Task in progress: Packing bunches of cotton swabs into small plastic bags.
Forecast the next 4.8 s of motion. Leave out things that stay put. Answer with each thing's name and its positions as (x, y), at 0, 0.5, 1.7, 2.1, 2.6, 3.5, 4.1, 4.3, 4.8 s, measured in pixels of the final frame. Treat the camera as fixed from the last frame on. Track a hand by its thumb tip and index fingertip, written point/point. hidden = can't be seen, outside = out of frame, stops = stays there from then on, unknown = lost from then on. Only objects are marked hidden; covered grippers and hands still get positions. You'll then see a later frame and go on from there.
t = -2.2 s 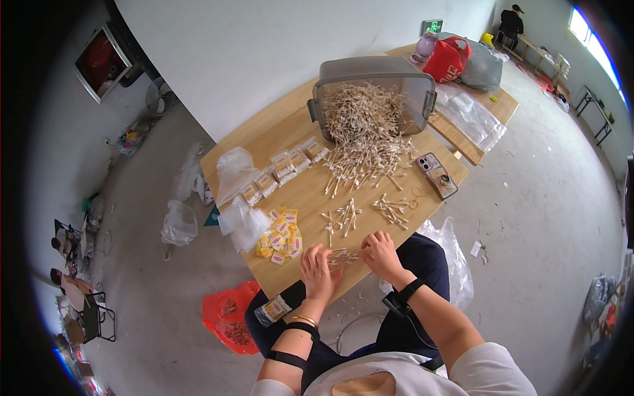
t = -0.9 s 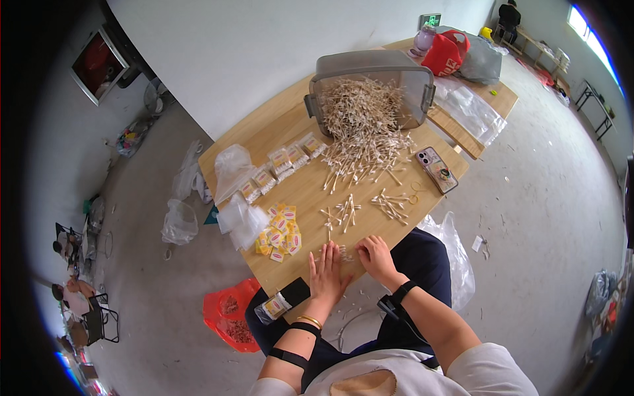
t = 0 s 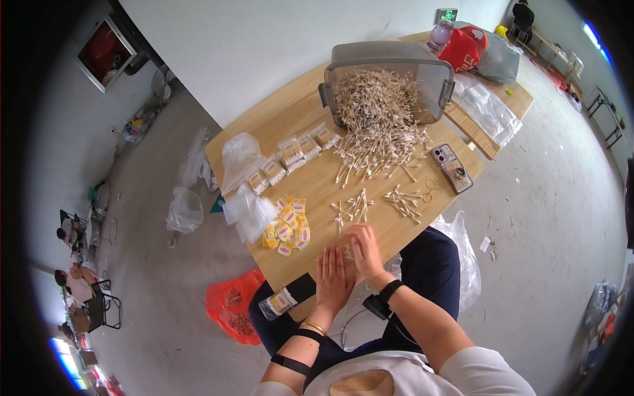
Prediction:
left hand: (355, 274)/(338, 249) (358, 279)/(340, 250) (342, 278)/(319, 254) (344, 272)/(316, 252) (350, 273)/(323, 251) unknown
right hand: (353, 239)/(349, 234) (360, 239)/(358, 233) (357, 256)/(355, 239) (343, 275)/(346, 241) (339, 269)/(342, 240) (356, 270)/(356, 238) (346, 266)/(343, 239) (345, 268)/(344, 238) (341, 272)/(340, 241)

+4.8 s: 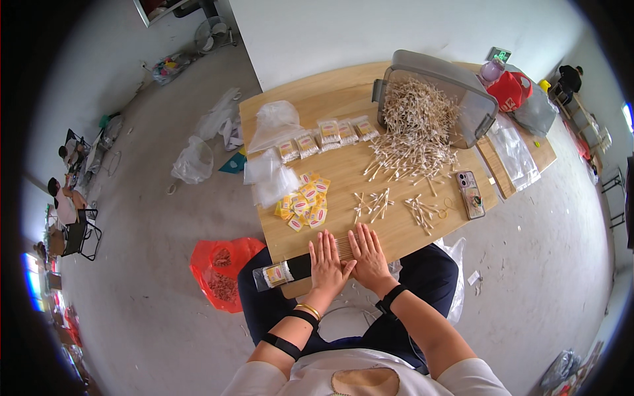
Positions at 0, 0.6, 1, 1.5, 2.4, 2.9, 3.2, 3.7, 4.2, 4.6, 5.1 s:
bunch of cotton swabs: (344, 247) (326, 258) (303, 265) (289, 270) hidden hidden hidden hidden hidden hidden hidden
left hand: (355, 260)/(330, 234) (254, 262)/(247, 261) (264, 257)/(275, 270) (262, 258)/(276, 267) (246, 262)/(247, 269) (313, 273)/(307, 263) (324, 275)/(321, 265) (335, 261)/(332, 245) stops
right hand: (343, 261)/(351, 231) (324, 270)/(331, 239) (308, 275)/(307, 248) (287, 286)/(290, 254) (312, 265)/(316, 238) (355, 212)/(363, 195) (372, 206)/(370, 203) (374, 209)/(375, 206) (374, 247)/(375, 245) (377, 248)/(378, 245) (377, 249)/(379, 248)

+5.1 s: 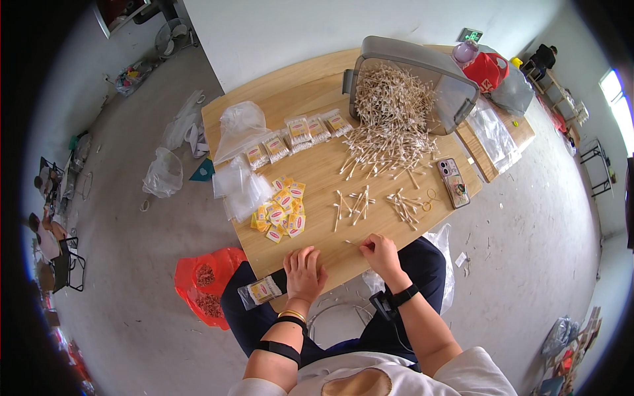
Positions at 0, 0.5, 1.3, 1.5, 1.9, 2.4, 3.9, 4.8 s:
bunch of cotton swabs: (354, 206) (354, 206) (328, 231) (329, 238) (333, 234) stops
right hand: (362, 248)/(365, 247) (340, 239)/(343, 235) (336, 231)/(336, 227) (345, 235)/(342, 228) (368, 212)/(357, 198) (342, 227)/(342, 220) (365, 215)/(367, 213) (373, 208)/(373, 205)

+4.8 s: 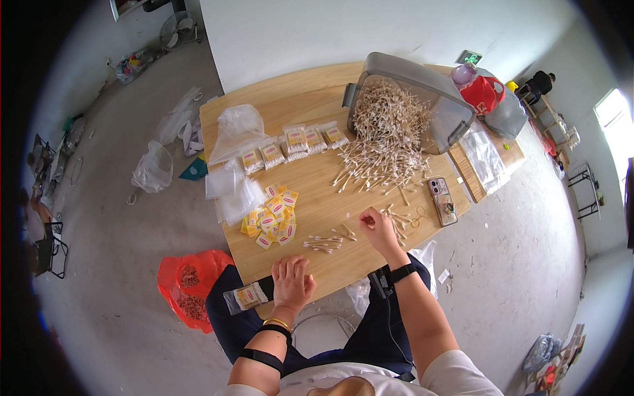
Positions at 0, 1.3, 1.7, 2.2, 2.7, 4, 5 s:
left hand: (310, 278)/(306, 261) (311, 277)/(306, 262) (311, 277)/(306, 260) (322, 264)/(318, 240) (323, 259)/(321, 236) (331, 270)/(318, 237) (333, 275)/(316, 243)
right hand: (362, 221)/(363, 218) (363, 229)/(364, 224) (340, 235)/(339, 230) (338, 237)/(334, 232) (334, 245)/(327, 231) (351, 236)/(353, 223) (349, 235)/(351, 222)

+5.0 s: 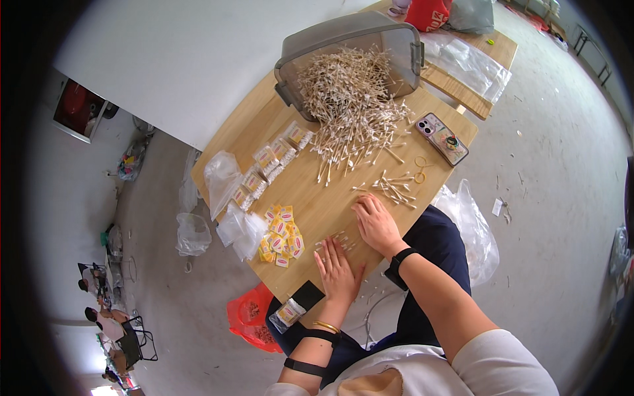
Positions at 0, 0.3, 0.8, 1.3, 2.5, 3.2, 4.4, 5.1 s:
left hand: (363, 263)/(333, 241) (351, 258)/(336, 245) (342, 250)/(338, 250) (336, 257)/(334, 258) (334, 257)/(327, 254) (375, 320)/(382, 308) (321, 255)/(321, 252) (319, 248)/(317, 248)

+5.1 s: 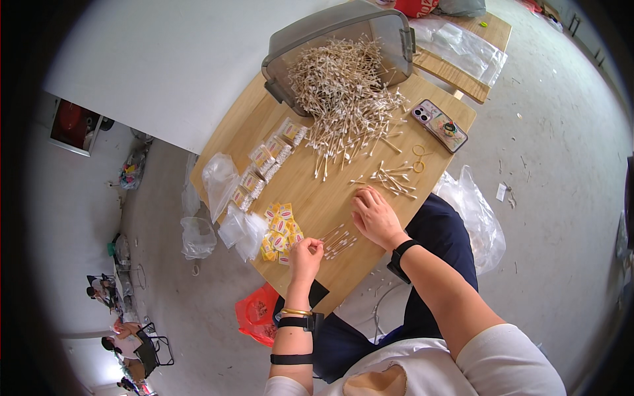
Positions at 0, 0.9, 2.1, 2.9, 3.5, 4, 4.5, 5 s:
left hand: (321, 244)/(319, 244) (325, 245)/(322, 244) (360, 256)/(334, 233) (364, 257)/(338, 233) (359, 250)/(334, 231) (357, 255)/(325, 236) (354, 257)/(321, 235) (353, 253)/(322, 232)

